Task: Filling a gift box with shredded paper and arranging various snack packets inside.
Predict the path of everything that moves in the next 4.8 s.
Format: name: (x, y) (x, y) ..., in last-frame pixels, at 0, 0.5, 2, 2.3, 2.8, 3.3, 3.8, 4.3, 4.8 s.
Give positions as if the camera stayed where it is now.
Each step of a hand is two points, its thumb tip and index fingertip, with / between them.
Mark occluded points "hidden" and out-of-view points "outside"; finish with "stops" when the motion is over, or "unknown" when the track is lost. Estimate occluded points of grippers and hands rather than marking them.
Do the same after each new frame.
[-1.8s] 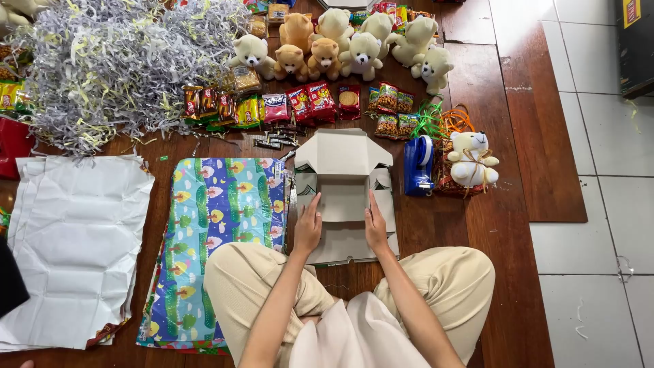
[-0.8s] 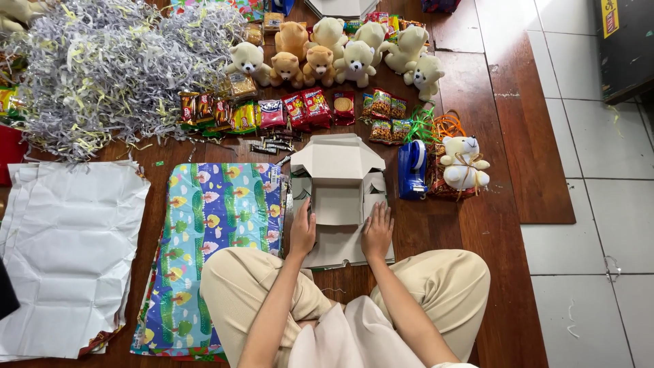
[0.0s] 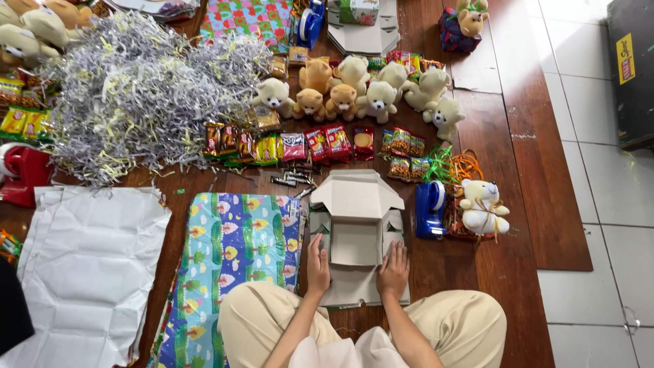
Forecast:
large handful of shredded paper: hidden hidden (178, 129) (169, 126) (209, 178) (294, 258) (293, 257) (296, 260) (310, 278)
left hand: (323, 248)/(321, 233) (228, 185)/(228, 177) (185, 155)/(179, 136) (169, 140)/(158, 130) (238, 202)/(230, 196) (331, 295)/(319, 274) (318, 281)/(306, 272) (341, 303)/(329, 275) (331, 316)/(309, 277)
right hand: (386, 255)/(393, 240) (386, 263)/(394, 246) (386, 268)/(393, 250) (388, 265)/(395, 248) (387, 266)/(396, 249) (387, 261)/(395, 245) (387, 259)/(393, 247) (327, 271)/(328, 269) (324, 291)/(318, 273)

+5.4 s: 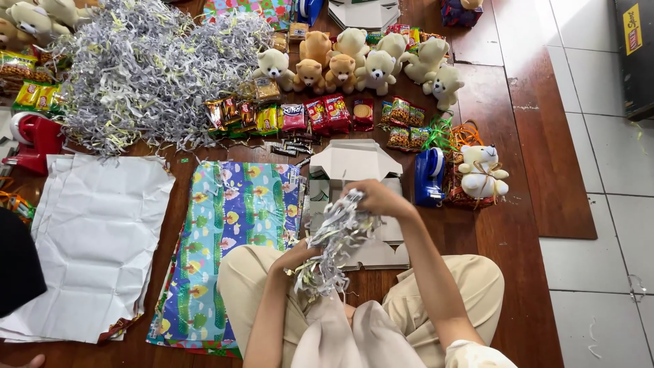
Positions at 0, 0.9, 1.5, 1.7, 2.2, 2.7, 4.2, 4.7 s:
large handful of shredded paper: (329, 245) (310, 247) (311, 255) (305, 246) (297, 242) (305, 244) (286, 266) (293, 261)
left hand: (327, 249)/(326, 237) (291, 233)/(290, 225) (301, 239)/(300, 230) (299, 233)/(297, 224) (290, 228)/(292, 228) (282, 228)/(286, 235) (295, 225)/(293, 220) (291, 224)/(287, 218)
right hand: (354, 212)/(342, 201) (366, 202)/(350, 183) (315, 239)/(304, 219) (335, 216)/(333, 218) (368, 178)/(367, 173) (348, 199)/(342, 169) (376, 163)/(377, 160) (343, 221)/(341, 207)

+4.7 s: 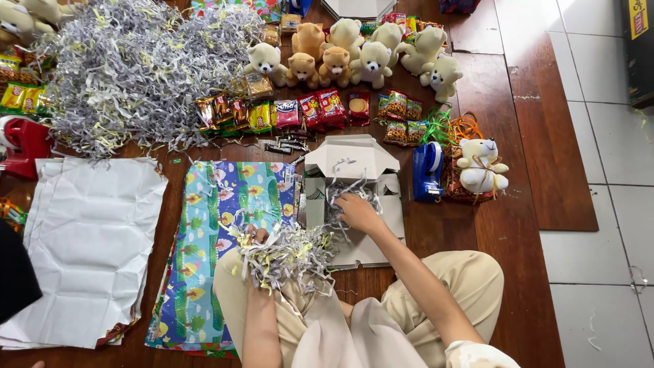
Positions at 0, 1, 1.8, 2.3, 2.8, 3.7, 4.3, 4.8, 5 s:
small open cardboard gift box: (350, 195) (350, 195) (350, 195) (350, 195) (350, 195) (350, 195) (355, 208) (351, 208) (349, 210)
large handful of shredded paper: (289, 259) (312, 237) (289, 227) (290, 229) (290, 228) stops
small tuft of shredded paper: (352, 203) (348, 205) (350, 206) (344, 210) (349, 210) (352, 206) (351, 217) stops
left hand: (286, 221)/(282, 215) (310, 259)/(302, 224) (289, 231)/(278, 224) (290, 229)/(278, 222) (290, 230)/(278, 222) (294, 244)/(291, 227) (297, 239)/(294, 227) (299, 244)/(290, 226) (293, 227)/(288, 221)
right hand: (339, 216)/(336, 202) (316, 245)/(311, 228) (336, 212)/(335, 191) (338, 194)/(333, 187) (335, 204)/(334, 203) (341, 240)/(338, 225) (342, 217)/(336, 204) (371, 202)/(370, 190) (373, 193)/(372, 191)

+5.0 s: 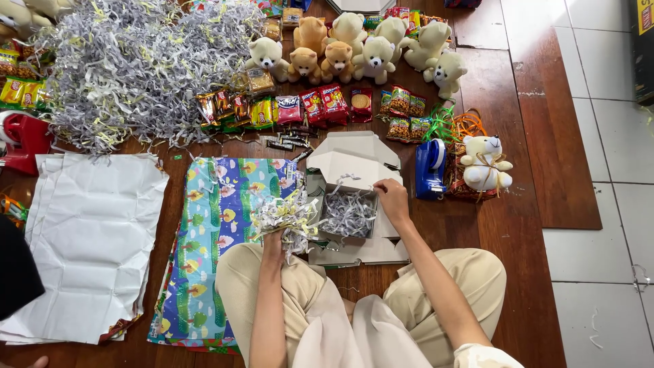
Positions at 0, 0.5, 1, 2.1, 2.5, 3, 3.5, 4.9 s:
large handful of shredded paper: (287, 219) (298, 224) (166, 111) (167, 112) (167, 123) stops
left hand: (294, 221)/(288, 215) (282, 244)/(284, 235) (175, 116)/(156, 120) (189, 131)/(188, 122) (224, 166)/(221, 160) (198, 130)/(192, 119) (249, 213)/(235, 190) (331, 207)/(333, 200)
right hand: (374, 189)/(373, 187) (339, 223)/(339, 212) (345, 219)/(343, 207) (344, 218)/(342, 216) (345, 217)/(342, 217) (346, 217)/(344, 217) (344, 217)/(343, 216) (379, 199)/(375, 193)

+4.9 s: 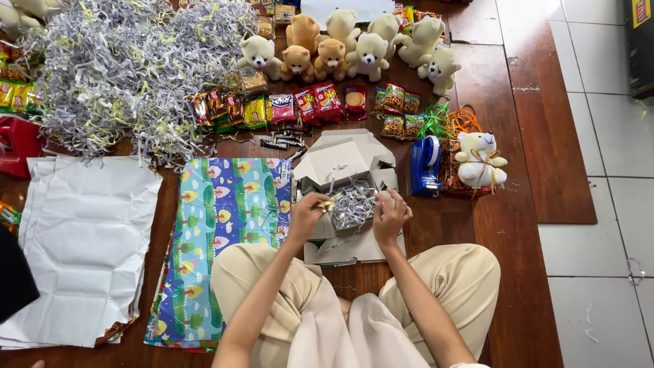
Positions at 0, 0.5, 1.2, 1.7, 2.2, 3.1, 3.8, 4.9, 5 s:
left hand: (330, 208)/(331, 201) (346, 225)/(354, 216) (330, 217)/(325, 197) (332, 217)/(329, 196) (331, 219)/(328, 196) (332, 217)/(328, 196) (330, 216)/(327, 195) (330, 208)/(326, 196) (330, 208)/(326, 195)
right hand: (378, 200)/(374, 194) (376, 211)/(371, 210) (343, 200)/(326, 187) (344, 207)/(340, 205) (346, 207)/(336, 194) (343, 251)/(341, 240) (362, 207)/(352, 199) (348, 265)/(338, 261) (352, 279)/(343, 284)

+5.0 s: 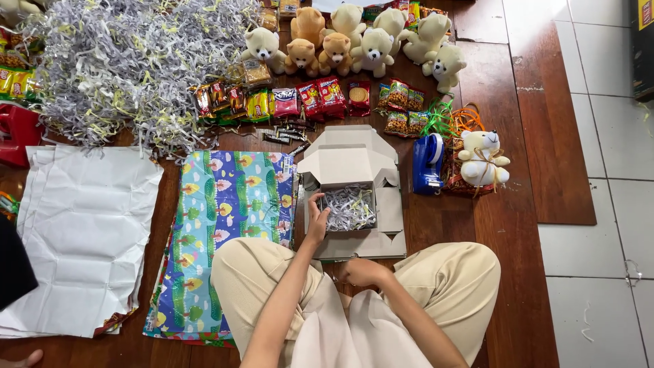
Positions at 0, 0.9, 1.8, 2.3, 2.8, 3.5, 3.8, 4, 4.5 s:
right hand: (349, 278)/(341, 283) (339, 220)/(337, 211) (335, 202)/(337, 203) (339, 219)/(334, 204) (344, 224)/(346, 225) (342, 214)/(341, 212) (335, 222)/(342, 205) (341, 217)/(340, 197) (330, 220)/(329, 224)

